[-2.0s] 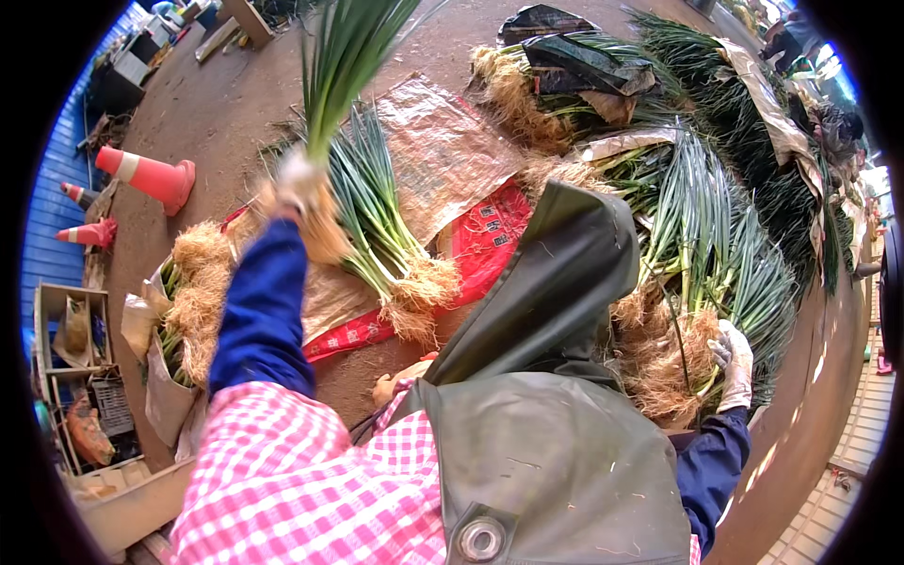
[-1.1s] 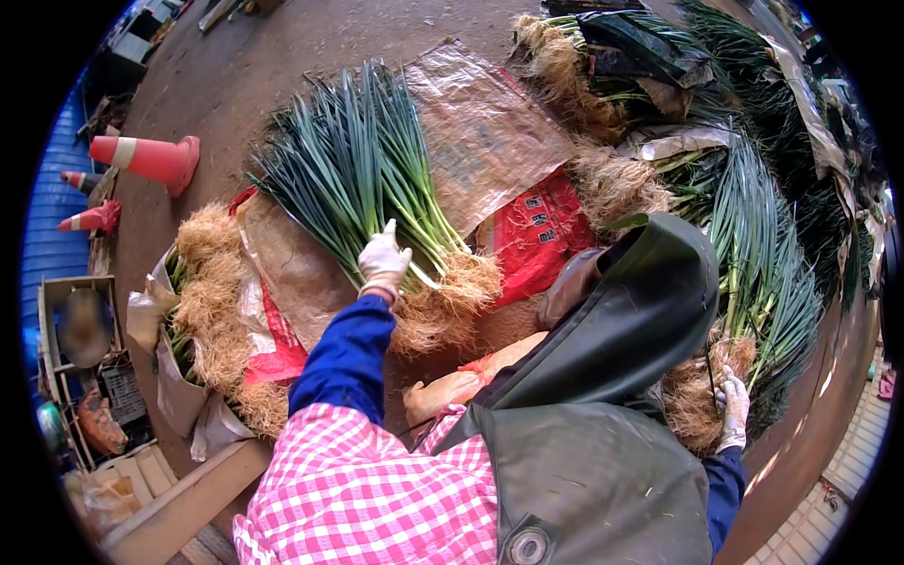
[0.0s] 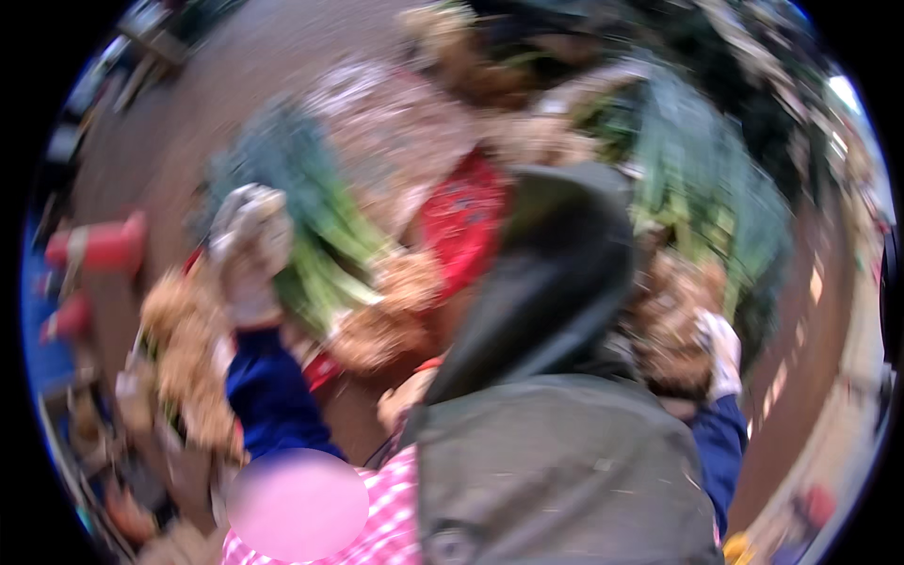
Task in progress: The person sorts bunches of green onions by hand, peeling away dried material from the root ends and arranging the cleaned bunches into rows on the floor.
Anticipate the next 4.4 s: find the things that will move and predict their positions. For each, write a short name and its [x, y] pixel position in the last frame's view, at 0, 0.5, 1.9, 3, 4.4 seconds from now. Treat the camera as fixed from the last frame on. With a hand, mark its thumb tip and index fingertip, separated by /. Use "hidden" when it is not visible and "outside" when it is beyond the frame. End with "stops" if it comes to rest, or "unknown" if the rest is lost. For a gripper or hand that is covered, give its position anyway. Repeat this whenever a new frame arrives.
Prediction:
bunch of green onions: hidden hidden [683, 225] [654, 186] [658, 180]
left hand: [260, 207]/[267, 202] [620, 261]/[662, 235] [669, 250]/[674, 260] [638, 224]/[640, 232] [660, 257]/[658, 265]
right hand: [708, 312]/[700, 313] [717, 306]/[726, 301] [657, 298]/[648, 299] [631, 266]/[625, 269] [692, 227]/[688, 232]

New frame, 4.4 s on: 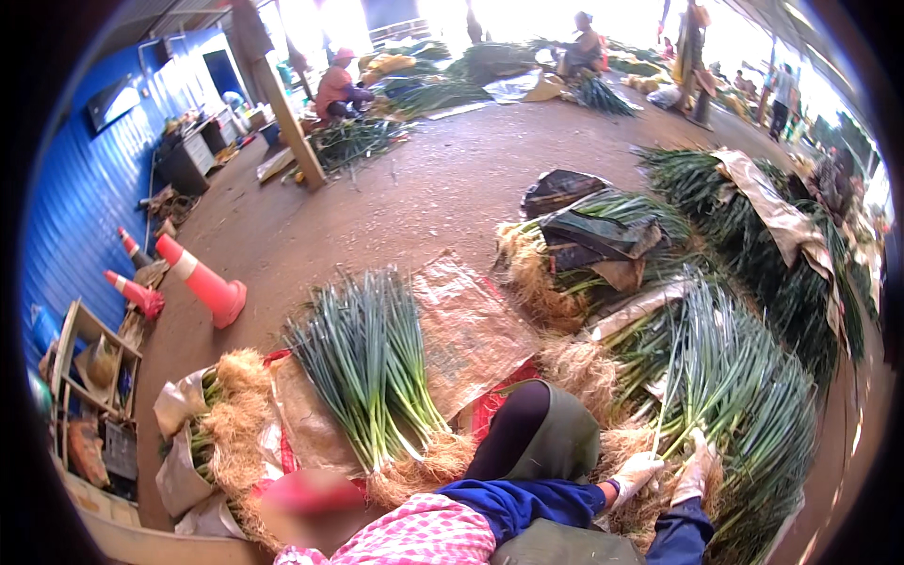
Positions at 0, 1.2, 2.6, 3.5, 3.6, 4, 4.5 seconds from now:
bunch of green onions: [675, 395] [670, 406] [679, 424] [672, 424] [675, 425] [692, 427] [673, 425]
left hand: [665, 460]/[662, 467] [668, 452]/[675, 464] [673, 472]/[674, 475] [659, 467]/[661, 472] [658, 460]/[661, 465] [671, 473]/[678, 486] [667, 474]/[670, 479]
right hand: [703, 433]/[699, 437] outside [746, 510]/[745, 499] [657, 501]/[653, 508] [659, 505]/[652, 513] [706, 442]/[690, 438] [700, 456]/[691, 457]

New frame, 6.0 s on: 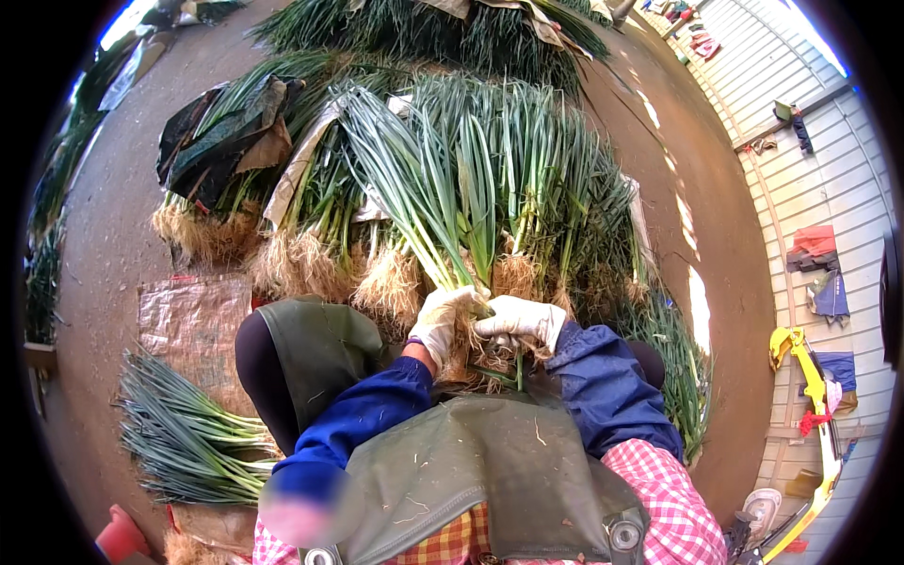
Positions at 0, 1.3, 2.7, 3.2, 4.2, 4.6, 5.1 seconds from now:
bunch of green onions: [431, 240] [399, 208] [401, 250] [426, 240] stops
single green onion: hidden [539, 207] [523, 215] [523, 215] [526, 220] [468, 235] [464, 230]
left hand: [469, 285]/[479, 287] [421, 245]/[438, 242] [444, 298]/[454, 276] [448, 295]/[466, 287] [473, 291]/[483, 292] [474, 296]/[480, 297] [468, 302]/[469, 296]
right hand: [474, 329]/[476, 333] [527, 248]/[534, 258] [464, 252]/[465, 246] [480, 281]/[467, 266] [541, 284]/[548, 279] [483, 301]/[483, 286] [468, 282]/[474, 285]

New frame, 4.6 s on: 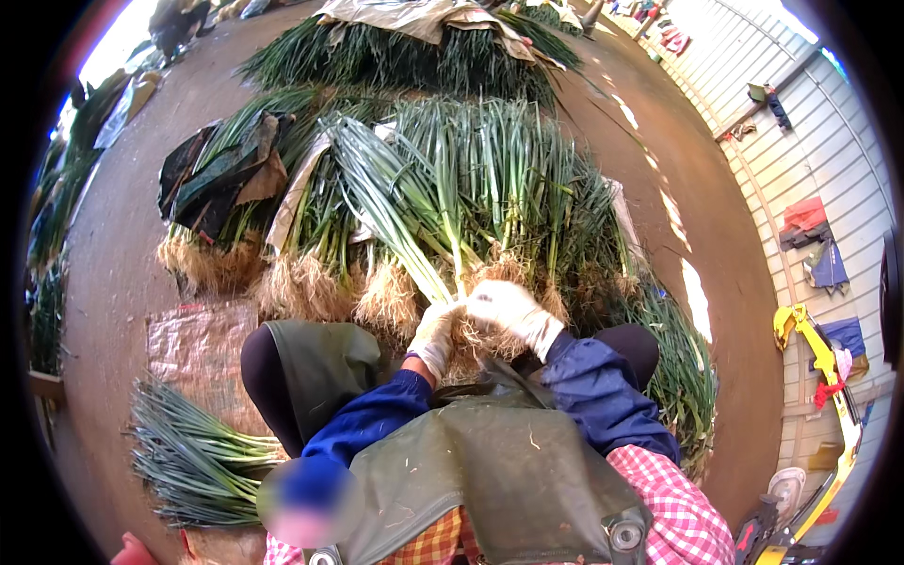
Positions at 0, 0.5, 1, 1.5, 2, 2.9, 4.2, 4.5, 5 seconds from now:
bunch of green onions: [412, 254] [411, 252] [423, 255] [414, 248] [418, 255] [410, 252] [420, 258] [415, 258] [389, 239]
left hand: [467, 298]/[472, 299] [462, 305]/[462, 299] [479, 307]/[483, 292] [456, 294]/[470, 295] [464, 306]/[476, 305] [446, 296]/[454, 295] [449, 305]/[463, 303] [443, 302]/[454, 302] [422, 278]/[431, 275]
right hand: [475, 301]/[474, 288] [460, 285]/[466, 288] [508, 254]/[494, 268] [524, 227]/[523, 242] [446, 243]/[456, 250] [472, 273]/[464, 283] [463, 338]/[449, 328] [451, 327]/[448, 321] [462, 251]/[472, 247]

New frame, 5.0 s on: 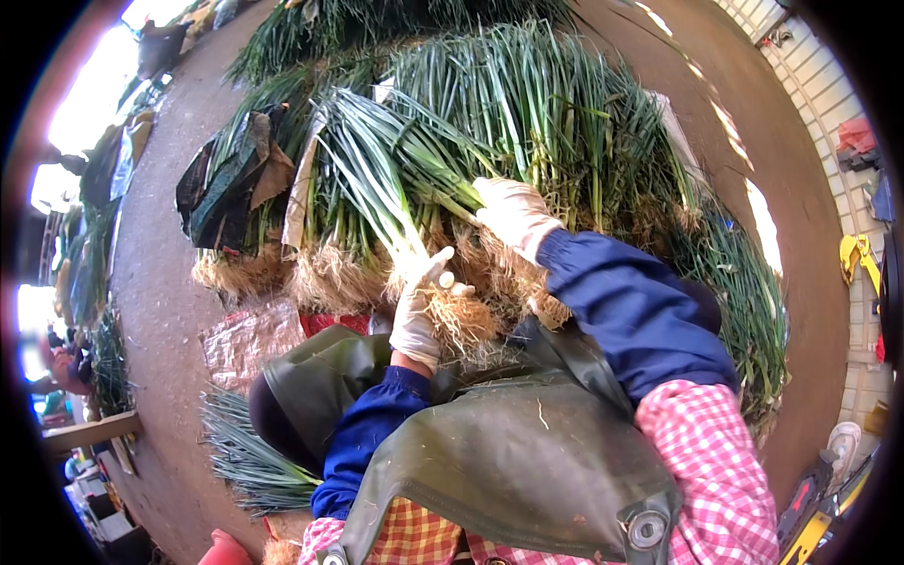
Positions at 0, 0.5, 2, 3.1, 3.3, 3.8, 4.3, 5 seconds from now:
bunch of green onions: [395, 219] [375, 217] [445, 210] [434, 247] [437, 245] [429, 254] [417, 261] [436, 232]
single green onion: [459, 184] [514, 103] [559, 165] stops
left hand: [440, 256]/[454, 248] [426, 251]/[437, 238] [502, 278]/[502, 272] [479, 296]/[503, 288] [490, 318]/[512, 309] [476, 307]/[489, 296] [484, 288]/[497, 285] [505, 289]/[502, 277]
right hand: [494, 207]/[504, 200] [545, 148]/[540, 153] [458, 218]/[477, 216] [490, 209]/[482, 233] [444, 214]/[438, 222] [498, 240]/[485, 260] [521, 345]/[529, 367] [523, 261]/[533, 260]

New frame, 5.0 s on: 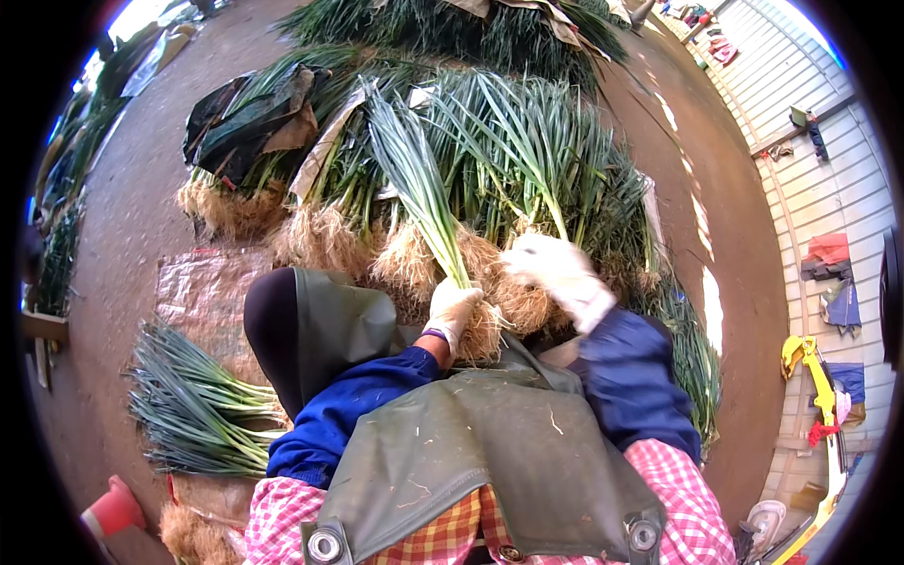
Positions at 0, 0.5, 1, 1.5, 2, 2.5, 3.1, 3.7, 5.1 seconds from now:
bunch of green onions: [435, 226] [430, 215] [436, 226] [441, 212] [433, 208] [429, 207] [427, 213] [440, 225] [435, 224]
single green onion: [548, 201] [548, 201] [548, 201] [548, 201] [548, 201] [548, 201] [546, 199] [484, 208] hidden
left hand: [483, 291]/[480, 282] [485, 287]/[478, 270] [493, 271]/[494, 258] [458, 281]/[481, 258] [468, 268]/[484, 251] [457, 251]/[477, 242] [459, 256]/[472, 252] [482, 272]/[490, 271] [472, 283]/[481, 280]
right hand: [516, 261]/[521, 265] [445, 271]/[456, 265] [510, 235]/[505, 245] [472, 281]/[466, 264] [467, 266]/[473, 262] [458, 290]/[455, 281] [546, 271]/[553, 263] [488, 217]/[488, 236] [459, 210]/[451, 213]

